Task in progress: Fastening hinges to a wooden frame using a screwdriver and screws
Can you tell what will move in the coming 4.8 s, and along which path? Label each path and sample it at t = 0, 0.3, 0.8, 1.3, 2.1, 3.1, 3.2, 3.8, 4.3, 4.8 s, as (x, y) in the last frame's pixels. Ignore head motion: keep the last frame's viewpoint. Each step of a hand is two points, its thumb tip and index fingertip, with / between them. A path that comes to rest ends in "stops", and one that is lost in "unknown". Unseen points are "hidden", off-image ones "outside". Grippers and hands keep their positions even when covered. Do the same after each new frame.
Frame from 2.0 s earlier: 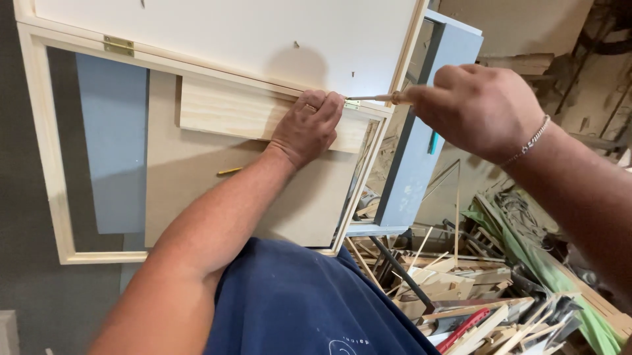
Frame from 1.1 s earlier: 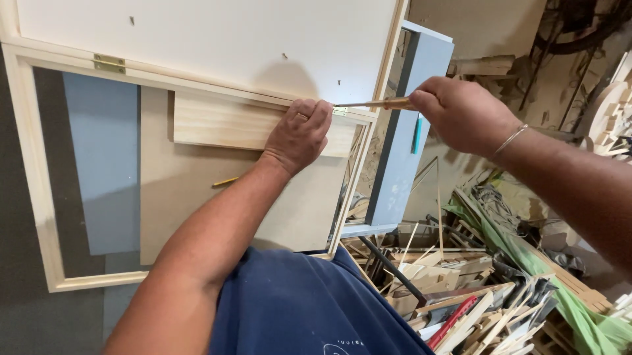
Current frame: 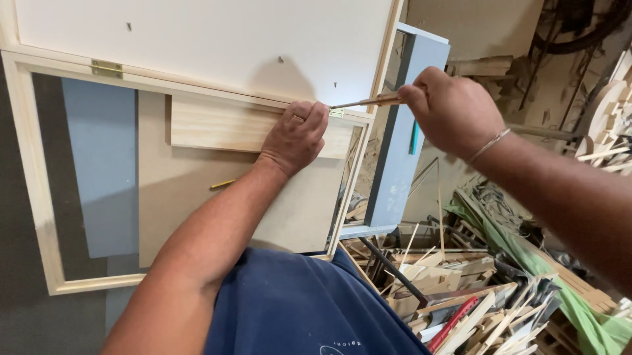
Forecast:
brown-handled screwdriver: (377, 101) (377, 101) (381, 100) (376, 105) (374, 106) (394, 125) (387, 144) (295, 208) (283, 199) (283, 199)
hinged wooden frame lid: (191, 175) (191, 175) (191, 175) (191, 175) (191, 175) (191, 175) (191, 175) (191, 175) (205, 165) (214, 183)
left hand: (317, 132)/(325, 117) (317, 131)/(326, 115) (320, 131)/(328, 115) (318, 132)/(326, 114) (316, 131)/(324, 114) (316, 129)/(325, 112) (314, 122)/(325, 103) (318, 134)/(328, 113) (174, 286)/(154, 255) (88, 326)/(99, 320)
right hand: (393, 93)/(412, 103) (401, 100)/(413, 90) (397, 107)/(407, 87) (396, 114)/(397, 101) (409, 108)/(390, 107) (406, 141)/(406, 129) (398, 180)/(398, 168) (307, 219)/(306, 209) (347, 239)/(355, 226) (356, 281)/(358, 264)

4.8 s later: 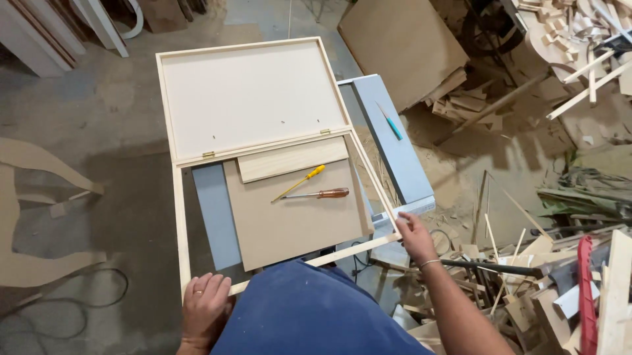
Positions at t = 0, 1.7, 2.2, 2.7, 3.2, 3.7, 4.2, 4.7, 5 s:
hinged wooden frame lid: (278, 212) (244, 108) (246, 105) (245, 103) (249, 99) (250, 100) (248, 94) (240, 79) (247, 84)
right hand: (397, 220)/(397, 215) (329, 85)/(335, 86) (333, 99)/(337, 92) (338, 112)/(340, 110) (328, 131)/(334, 129) (331, 111)/(338, 101) (341, 101)/(345, 102) (346, 105)/(349, 96) (344, 102)/(349, 102)

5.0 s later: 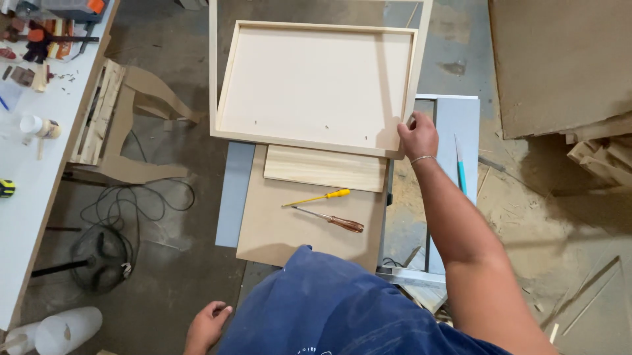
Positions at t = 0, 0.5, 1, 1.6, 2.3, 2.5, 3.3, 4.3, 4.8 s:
brown-handled screwdriver: (331, 219) (331, 219) (331, 219) (331, 219) (331, 219) (330, 220) (421, 333) (423, 189) (421, 240)
hinged wooden frame lid: (316, 69) (315, 85) (307, 63) (280, 202) (281, 211) (280, 210) (287, 210) (293, 213) (293, 213)
left hand: (229, 308)/(227, 309) (226, 317)/(223, 319) (224, 312)/(222, 313) (151, 272)/(172, 261) (188, 262)/(204, 251) (208, 271)/(212, 249) (255, 271)/(266, 271) (237, 279)/(241, 282) (188, 227)/(180, 227)
right hand: (404, 126)/(411, 128) (401, 125)/(406, 123) (402, 133)/(412, 127) (394, 182)/(404, 177) (363, 219)/(369, 212) (342, 230)/(350, 222) (429, 341)/(433, 340) (448, 193)/(446, 192) (449, 243)/(449, 241)

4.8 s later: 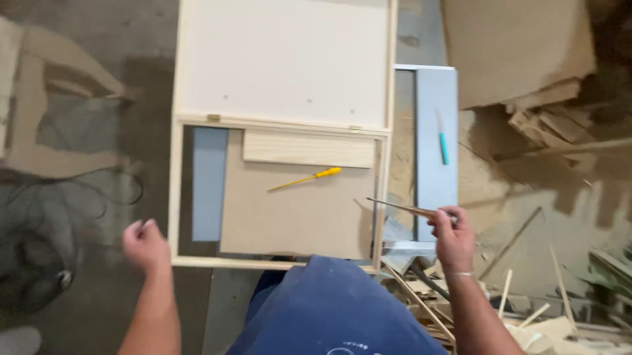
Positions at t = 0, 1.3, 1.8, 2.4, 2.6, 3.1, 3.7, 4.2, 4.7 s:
brown-handled screwdriver: (415, 210) (429, 242) (410, 254) (447, 302) (445, 311) (441, 315) (413, 288) (393, 289) (382, 282)
hinged wooden frame lid: (278, 195) (278, 195) (271, 187) (271, 182) (270, 183) (263, 169) (273, 82) (272, 38) (278, 56)
left hand: (151, 221)/(140, 222) (225, 250)/(218, 249) (221, 275)/(219, 257) (230, 275)/(221, 270) (229, 274)/(223, 270) (162, 244)/(155, 243) (58, 22)/(66, 53) (165, 37)/(160, 37) (187, 43)/(167, 31)
right hand: (440, 210)/(439, 208) (437, 267)/(441, 256) (419, 277)/(422, 265) (451, 319)/(452, 310) (448, 323)/(450, 317) (443, 328)/(446, 319) (415, 307)/(419, 297) (398, 316)/(403, 306) (387, 312)/(392, 302)

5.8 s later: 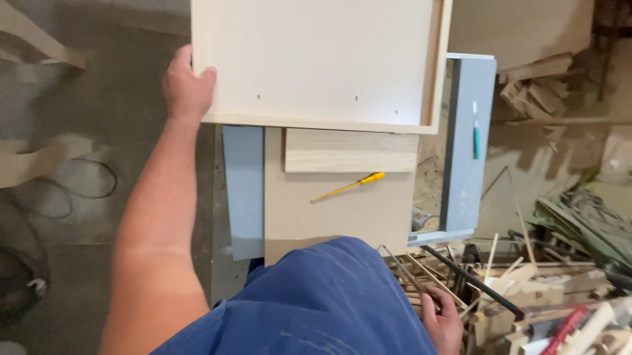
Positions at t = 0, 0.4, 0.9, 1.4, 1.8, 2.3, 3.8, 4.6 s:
brown-handled screwdriver: (415, 282) (413, 274) (412, 271) (410, 275) (404, 278) (455, 305) (444, 137) (447, 133)
hinged wooden frame lid: (318, 44) (308, 51) (303, 52) (330, 48) (311, 196) (300, 192) (306, 205) (306, 205)
left hand: (208, 70)/(196, 52) (204, 70)/(195, 54) (198, 73)/(188, 68) (188, 94)/(171, 89) (187, 216)/(175, 205) (197, 291)/(181, 273) (373, 156)/(372, 130) (375, 157)/(374, 132)
right hand: (426, 297)/(428, 289) (422, 285)/(425, 278) (421, 278)/(426, 270) (418, 282)/(423, 274) (418, 293)/(416, 286) (472, 315)/(466, 310) (467, 130)/(466, 129) (470, 121)/(469, 122)

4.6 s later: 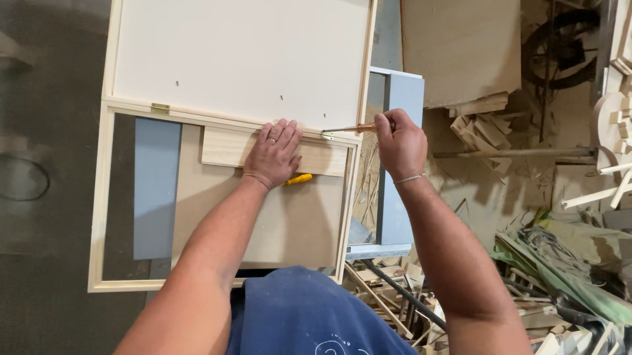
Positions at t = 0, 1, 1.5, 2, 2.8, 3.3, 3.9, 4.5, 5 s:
brown-handled screwdriver: (359, 128) (354, 124) (354, 117) (351, 116) (347, 121) (349, 121) (351, 125) (355, 124) (364, 123)
left hand: (302, 158)/(300, 131) (302, 158)/(301, 132) (302, 158)/(301, 132) (302, 159)/(301, 133) (321, 136)/(321, 125) (315, 136)/(319, 128) stops
right hand: (379, 117)/(380, 120) (366, 122)/(364, 119) (353, 107)/(372, 101) (361, 118)/(361, 104) (353, 107)/(365, 106) (358, 107)/(367, 109) (357, 115)/(367, 113) (363, 111)/(372, 110) (371, 114)/(377, 111)

